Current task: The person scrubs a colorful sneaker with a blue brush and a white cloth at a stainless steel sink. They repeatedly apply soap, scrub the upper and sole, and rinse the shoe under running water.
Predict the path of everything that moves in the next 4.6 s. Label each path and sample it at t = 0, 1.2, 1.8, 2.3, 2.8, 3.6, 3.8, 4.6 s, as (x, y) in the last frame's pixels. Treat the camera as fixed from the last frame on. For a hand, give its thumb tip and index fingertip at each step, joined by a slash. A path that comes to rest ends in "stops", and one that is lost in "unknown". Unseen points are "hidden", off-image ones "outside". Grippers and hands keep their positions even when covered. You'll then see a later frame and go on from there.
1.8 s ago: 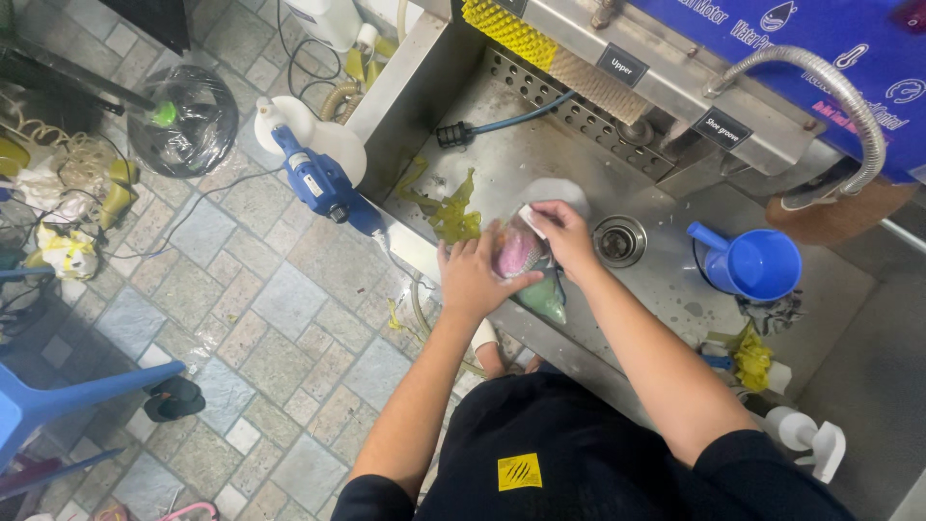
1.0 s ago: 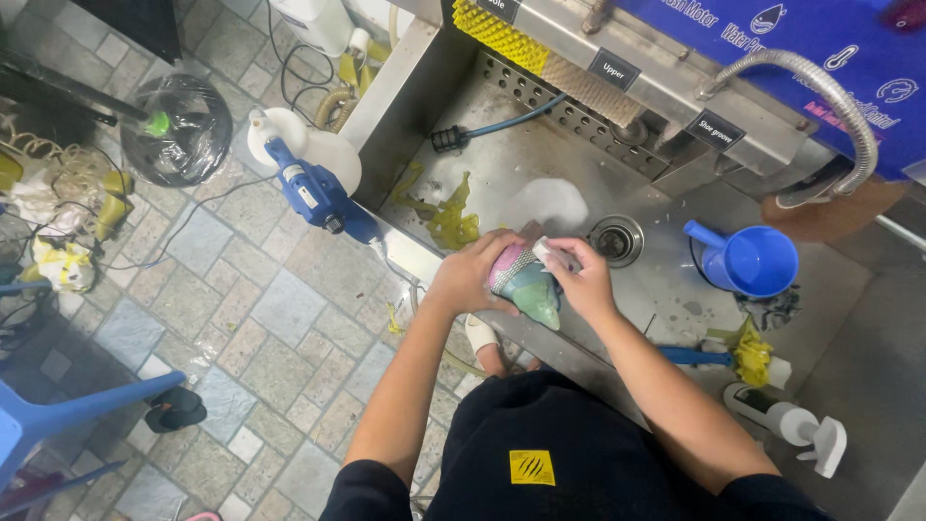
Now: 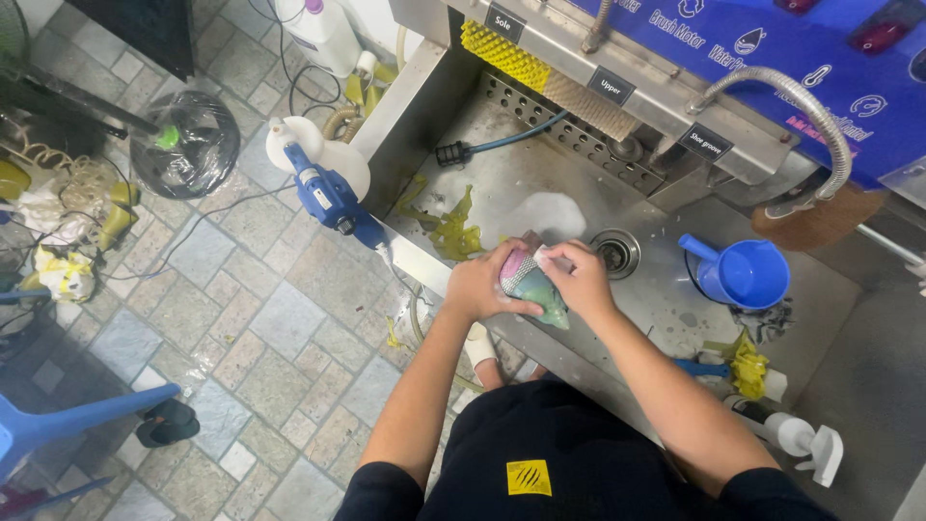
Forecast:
green, pink and orange sneaker: (530, 279) (516, 274) (530, 279) (524, 286) (529, 289) (529, 291) (538, 276) (476, 311)
small white sponge: (547, 256) (524, 269) (535, 253) (512, 278) (515, 279) (544, 258) (544, 252) (498, 279)
left hand: (538, 315)/(519, 248) (538, 311)/(519, 246) (540, 313)/(519, 247) (539, 315)/(518, 245) (538, 318)/(516, 242) (537, 326)/(521, 243) (568, 328)/(526, 257) (464, 361)/(412, 302)
right hand: (534, 271)/(536, 262) (532, 275)/(534, 268) (536, 271)/(536, 265) (535, 277)/(529, 272) (541, 279)/(533, 279) (550, 272)/(551, 267) (553, 268)/(554, 263) (505, 295)/(499, 286)

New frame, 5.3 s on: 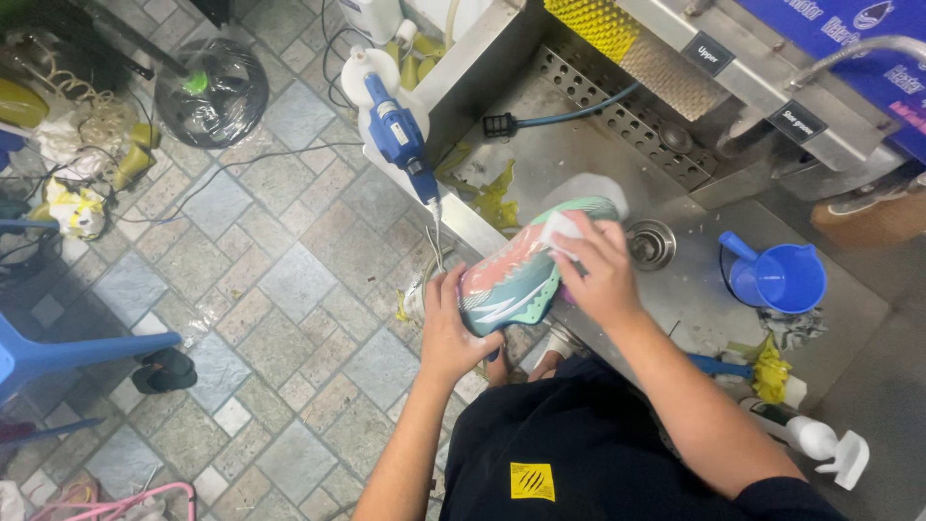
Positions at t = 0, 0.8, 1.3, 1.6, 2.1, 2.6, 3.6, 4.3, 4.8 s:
green, pink and orange sneaker: (524, 271) (540, 255) (538, 254) (544, 250) (540, 253) (532, 254) (527, 257) (531, 251) (529, 262)
small white sponge: (558, 230) (569, 217) (544, 239) (610, 199) (608, 201) (560, 212) (555, 221) (567, 217) (544, 235)
left hand: (497, 336)/(460, 265) (514, 311)/(514, 233) (514, 310)/(517, 232) (535, 325)/(514, 237) (546, 280)/(509, 239) (549, 276)/(514, 234) stops
right hand: (563, 253)/(564, 236) (567, 232)/(567, 212) (557, 243)/(553, 226) (603, 205)/(612, 189) (603, 208)/(627, 205) (566, 230)/(563, 204) (557, 232)/(558, 213) (559, 226)/(564, 206) (551, 238)/(552, 219)

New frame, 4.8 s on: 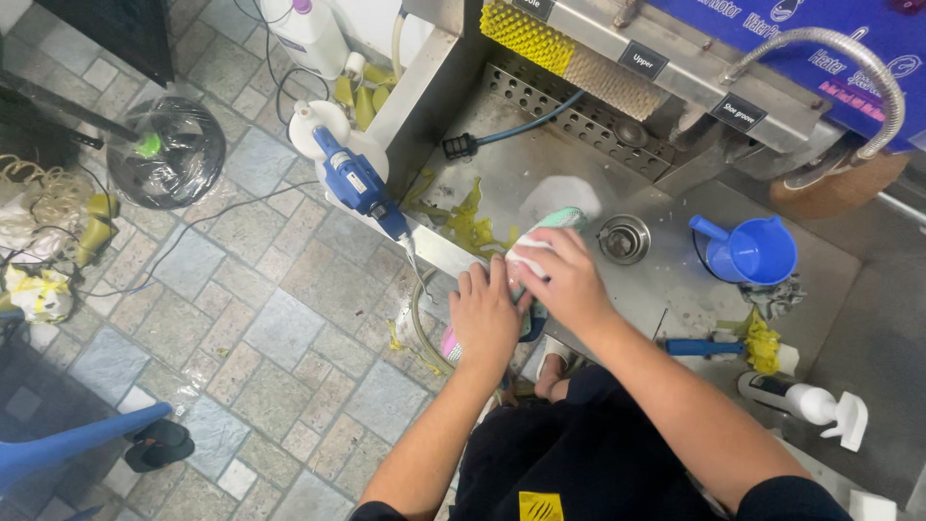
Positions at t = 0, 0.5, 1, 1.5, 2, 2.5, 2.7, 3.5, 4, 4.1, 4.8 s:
small white sponge: (527, 255) (550, 237) (567, 217) (532, 246) (553, 230) (543, 254) (558, 249) (583, 206) (541, 260) (552, 240) (579, 213)
left hand: (532, 290)/(497, 254) (533, 292)/(498, 254) (535, 298)/(495, 255) (524, 303)/(484, 267) (517, 319)/(485, 275) (533, 314)/(505, 276) (541, 318)/(503, 272) (522, 315)/(490, 267) (542, 293)/(492, 241) (544, 292)/(491, 247) (539, 288)/(489, 252)
right hand: (535, 257)/(532, 239) (546, 253)/(542, 236) (554, 235)/(557, 219) (528, 263)/(528, 242) (552, 239)/(553, 220) (538, 275)/(532, 254) (555, 266)/(552, 245) (568, 231)/(569, 211) (540, 275)/(539, 256) (557, 249)/(559, 232) (568, 215)/(574, 201)

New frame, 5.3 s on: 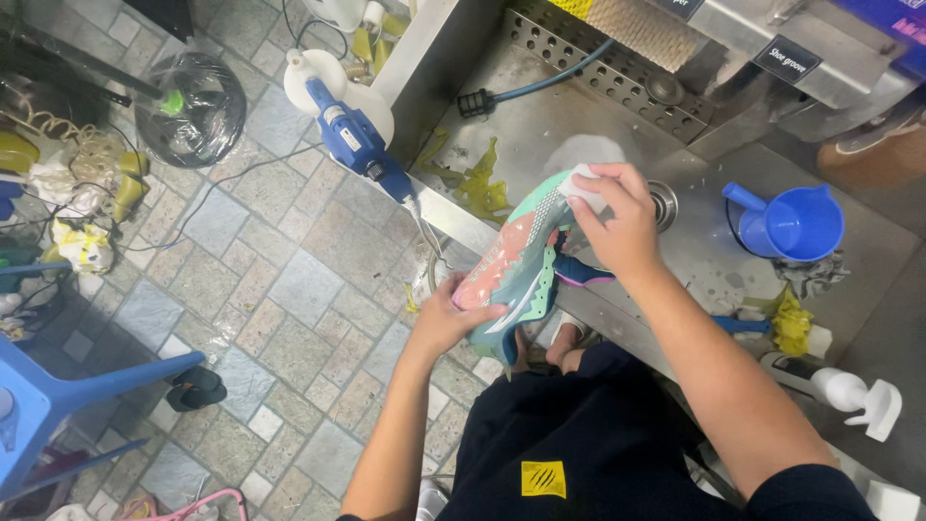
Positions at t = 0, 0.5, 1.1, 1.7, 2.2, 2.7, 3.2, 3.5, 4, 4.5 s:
green, pink and orange sneaker: (515, 260) (532, 260) (534, 264) (534, 264) (548, 253) (540, 263) (544, 267) (548, 267) (555, 262) (557, 268)
small white sponge: (582, 187) (581, 199) (565, 225) (535, 240) (525, 251) (550, 227) (543, 237) (547, 234) (565, 226) (570, 228)
left hand: (503, 312)/(473, 275) (528, 300)/(493, 250) (532, 302)/(506, 235) (534, 287)/(516, 228) (544, 280)/(529, 227) (543, 285)/(526, 225) (549, 288)/(536, 233) (553, 287)/(538, 231) (561, 288)/(548, 236) (561, 300)/(552, 241)
right hand: (577, 198)/(581, 177) (570, 208)/(575, 188) (556, 241)/(557, 221) (529, 255)/(525, 233) (529, 263)/(522, 243) (541, 243)/(543, 223) (538, 259)/(534, 241) (545, 257)/(540, 240) (559, 242)/(554, 223) (569, 245)/(568, 228)

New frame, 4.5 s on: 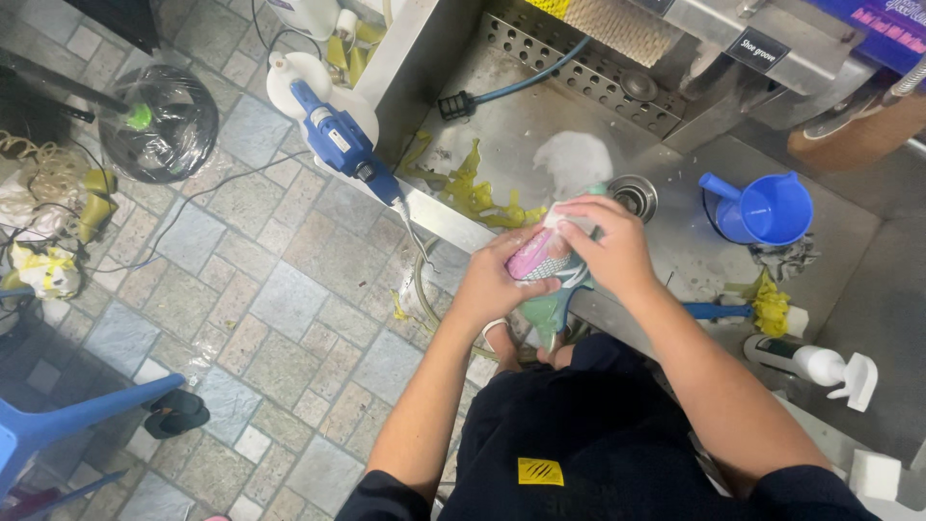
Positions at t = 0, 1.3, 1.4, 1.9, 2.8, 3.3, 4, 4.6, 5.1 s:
green, pink and orange sneaker: (548, 258) (572, 221) (573, 221) (577, 221) (569, 224) (550, 230) (557, 233) stops
small white sponge: (560, 217) (592, 241) (585, 251) (600, 243) (565, 236) (548, 231) (560, 268) (552, 263) (536, 280)
left hand: (554, 289)/(542, 232) (591, 264)/(559, 219) (592, 263)/(560, 217) (596, 275)/(564, 222) (532, 311)/(517, 221) (557, 297)/(506, 229) stops
right hand: (560, 235)/(557, 218) (596, 254)/(600, 233) (591, 261)/(593, 238) (609, 263)/(598, 250) (568, 263)/(561, 245) (550, 253)/(547, 236) (570, 279)/(560, 270) (562, 274)/(556, 258) (550, 291)/(533, 281)

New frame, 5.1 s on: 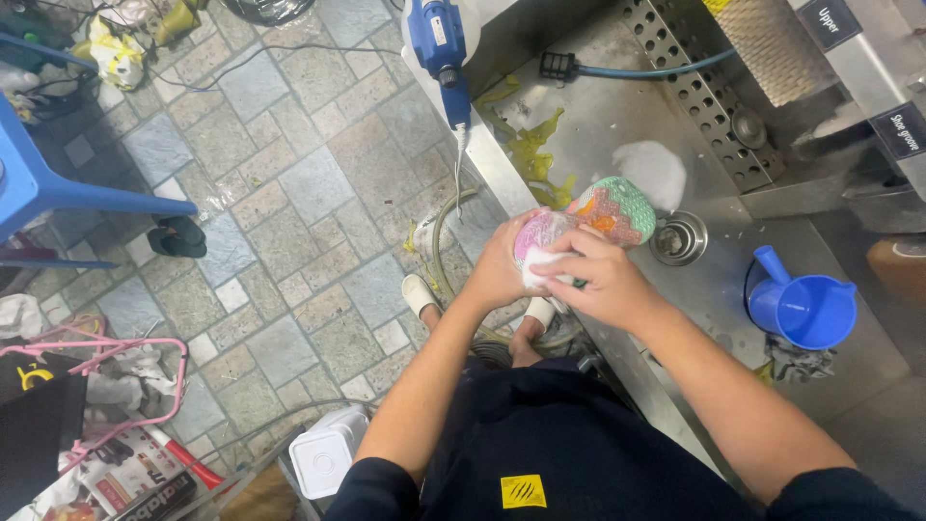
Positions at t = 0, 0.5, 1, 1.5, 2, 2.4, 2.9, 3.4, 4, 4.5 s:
small white sponge: (543, 265) (540, 268) (536, 243) (536, 233) (543, 220) (558, 265) (617, 224) (586, 243) (578, 264) (553, 237)
left hand: (559, 292)/(542, 211) (558, 293)/(546, 219) (559, 289)/(548, 216) (563, 294)/(553, 219) (567, 291)/(552, 218) (567, 293)/(557, 216) (562, 299)/(550, 219) (563, 294)/(538, 213) (568, 291)/(542, 218) (570, 273)/(522, 201)
right hand: (551, 282)/(540, 264) (549, 288)/(537, 273) (543, 263)/(537, 246) (540, 251)/(539, 234) (542, 239)/(543, 224) (566, 284)/(561, 268) (611, 237)/(617, 223) (577, 259)/(584, 246) (580, 277)/(585, 260) (552, 257)/(557, 241)

